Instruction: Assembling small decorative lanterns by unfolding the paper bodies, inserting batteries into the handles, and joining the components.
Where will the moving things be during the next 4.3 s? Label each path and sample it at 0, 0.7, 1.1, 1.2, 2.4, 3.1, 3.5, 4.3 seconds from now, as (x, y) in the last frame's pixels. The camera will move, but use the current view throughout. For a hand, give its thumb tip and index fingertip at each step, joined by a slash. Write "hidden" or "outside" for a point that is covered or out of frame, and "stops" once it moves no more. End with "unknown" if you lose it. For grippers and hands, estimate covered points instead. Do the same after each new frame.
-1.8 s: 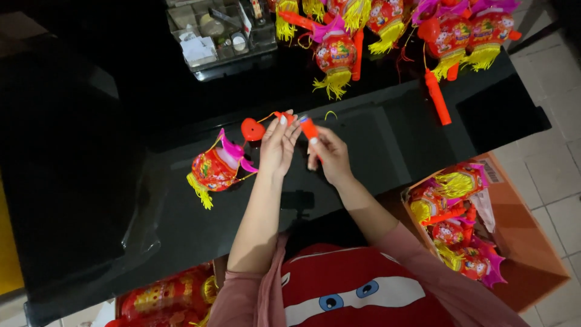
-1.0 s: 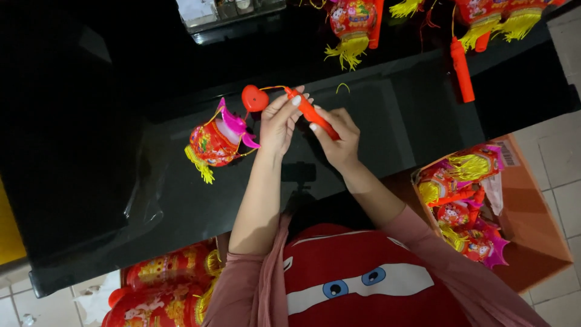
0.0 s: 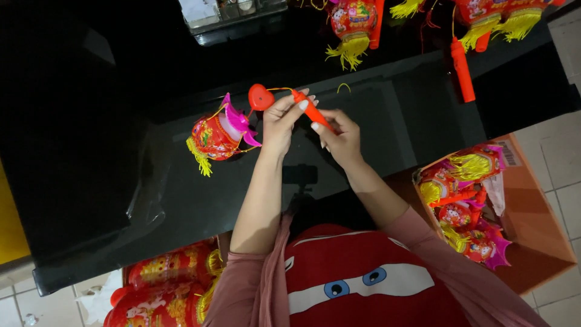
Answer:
red plastic handle tube: (318, 117) (322, 129) (317, 123) (322, 129) (317, 122) (316, 126) (321, 139) (321, 140)
left hand: (309, 103)/(307, 92) (310, 106)/(309, 95) (309, 105)/(307, 95) (310, 104)/(309, 94) (311, 104)/(307, 94) (311, 109)/(308, 99) (312, 114)/(315, 104) (316, 116)/(319, 103)
right hand: (315, 124)/(318, 112) (322, 122)/(313, 110) (314, 126)/(310, 114) (322, 121)/(311, 109) (309, 127)/(317, 114) (310, 130)/(313, 120) (320, 121)/(309, 142) (320, 126)/(308, 129)

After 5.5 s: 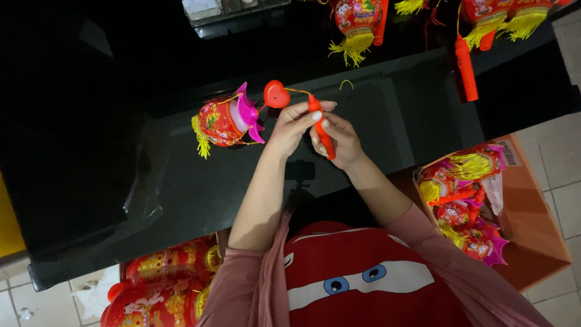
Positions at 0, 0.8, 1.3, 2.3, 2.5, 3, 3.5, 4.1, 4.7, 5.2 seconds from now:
red plastic handle tube: (324, 135) (325, 136) (325, 136) (325, 135) (324, 134) (324, 135) (324, 131) (325, 119) stops
left hand: (322, 114)/(327, 101) (324, 115)/(327, 103) (324, 115)/(327, 105) (322, 117)/(324, 105) (319, 114)/(322, 103) (314, 107)/(322, 97) (314, 110)/(319, 97) (301, 104)/(305, 88) (296, 101)/(303, 89) (296, 98)/(303, 86)
right hand: (323, 121)/(310, 118) (324, 121)/(312, 121) (325, 120)/(311, 119) (323, 120)/(310, 120) (323, 120)/(309, 118) (322, 121)/(309, 119) (326, 118)/(311, 122) (347, 120)/(328, 122) (335, 131)/(331, 136) (329, 124)/(335, 128)

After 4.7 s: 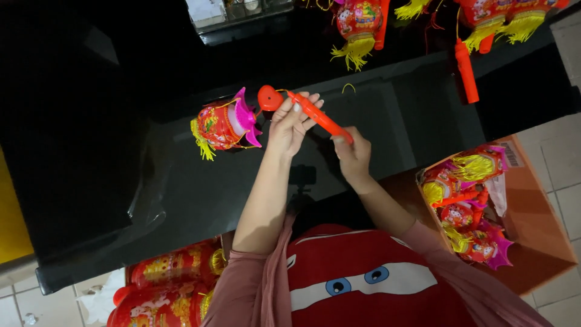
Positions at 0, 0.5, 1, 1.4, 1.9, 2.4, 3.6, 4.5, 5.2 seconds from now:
red lantern with pink roof and yellow tassel: (221, 125) (219, 125) (216, 125) (215, 126) (214, 126) (214, 127) (211, 128) (203, 137) (211, 132)
red plastic handle tube: (329, 124) (328, 122) (327, 119) (327, 121) (324, 119) (326, 120) (323, 121) (295, 145) (335, 58)
blue and white battery: hidden hidden hidden hidden hidden hidden (295, 102) (285, 113) (289, 117)
left hand: (299, 105)/(306, 93) (299, 102)/(305, 91) (297, 100)/(303, 89) (297, 99)/(305, 90) (294, 99)/(302, 89) (296, 100)/(302, 89) (286, 96)/(293, 84) (274, 92)/(287, 85) (283, 92)/(295, 89)
right hand: (337, 134)/(333, 140) (331, 128)/(337, 131) (333, 128)/(342, 123) (331, 132)/(338, 123) (329, 132)/(335, 125) (336, 130)/(336, 132) (329, 132)/(336, 124) (295, 161)/(288, 152) (338, 74)/(344, 62)

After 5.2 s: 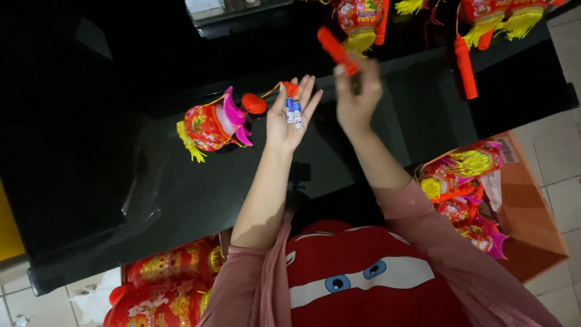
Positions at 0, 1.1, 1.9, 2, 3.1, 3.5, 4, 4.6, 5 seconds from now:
red plastic handle tube: (338, 51) (317, 71) (313, 77) (318, 78) (322, 110) (324, 110) (322, 108) (324, 113) (322, 115)
blue and white battery: (290, 111) (351, 72) (343, 77) stops
blue and white battery: (298, 114) hidden (371, 78) stops
left hand: (283, 86)/(295, 83) (297, 90)/(301, 82) (296, 91)/(295, 80) (288, 87)/(284, 73) (286, 89)/(286, 74) (286, 88)/(287, 75) (291, 87)/(290, 74) (297, 91)/(295, 77) (298, 96)/(296, 80)
right hand: (341, 67)/(346, 55) (351, 78)/(355, 62) (324, 92)/(333, 90) (326, 95)/(335, 88) (332, 125)/(338, 117) (328, 126)/(337, 112) (333, 123)/(336, 115) (328, 124)/(334, 114) (325, 125)/(330, 115)

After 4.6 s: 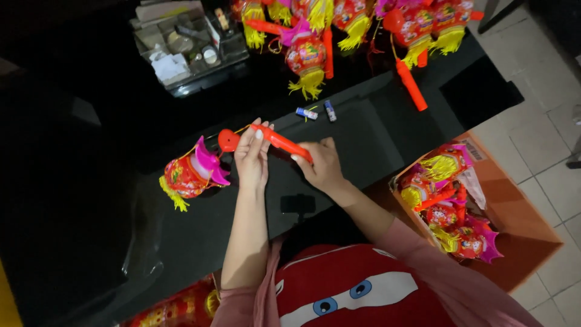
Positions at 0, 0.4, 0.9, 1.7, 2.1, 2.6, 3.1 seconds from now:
red lantern with pink roof and yellow tassel: (191, 174) (192, 176) (212, 169) (240, 185) (325, 209) (336, 114) (408, 127)
red plastic handle tube: (290, 147) (288, 149) (288, 154) (330, 181) (344, 147) (374, 108) hidden
left hand: (261, 132)/(258, 120) (263, 136)/(259, 123) (266, 151)/(261, 135) (273, 282)/(289, 232) (309, 263)/(306, 173) (333, 126)/(317, 98) (415, 132)/(399, 106)
right hand: (294, 156)/(298, 146) (291, 158)/(295, 148) (297, 160)/(292, 158) (330, 189)/(323, 174) (353, 152)/(340, 142) (380, 111)/(386, 91) (425, 134)/(420, 127)

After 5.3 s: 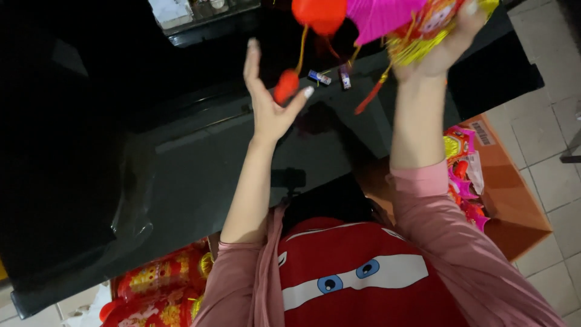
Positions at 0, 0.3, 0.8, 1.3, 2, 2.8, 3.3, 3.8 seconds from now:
red lantern with pink roof and handle: hidden (351, 39) (287, 65) (275, 65) (269, 69) (251, 69) (257, 75) (268, 89)
left hand: (307, 90)/(261, 53) (254, 85)/(262, 77) (255, 88)/(244, 76) (275, 97)/(252, 63) (286, 99)/(259, 67) (265, 99)/(254, 77) (263, 108)/(256, 84) (260, 124)/(265, 97)

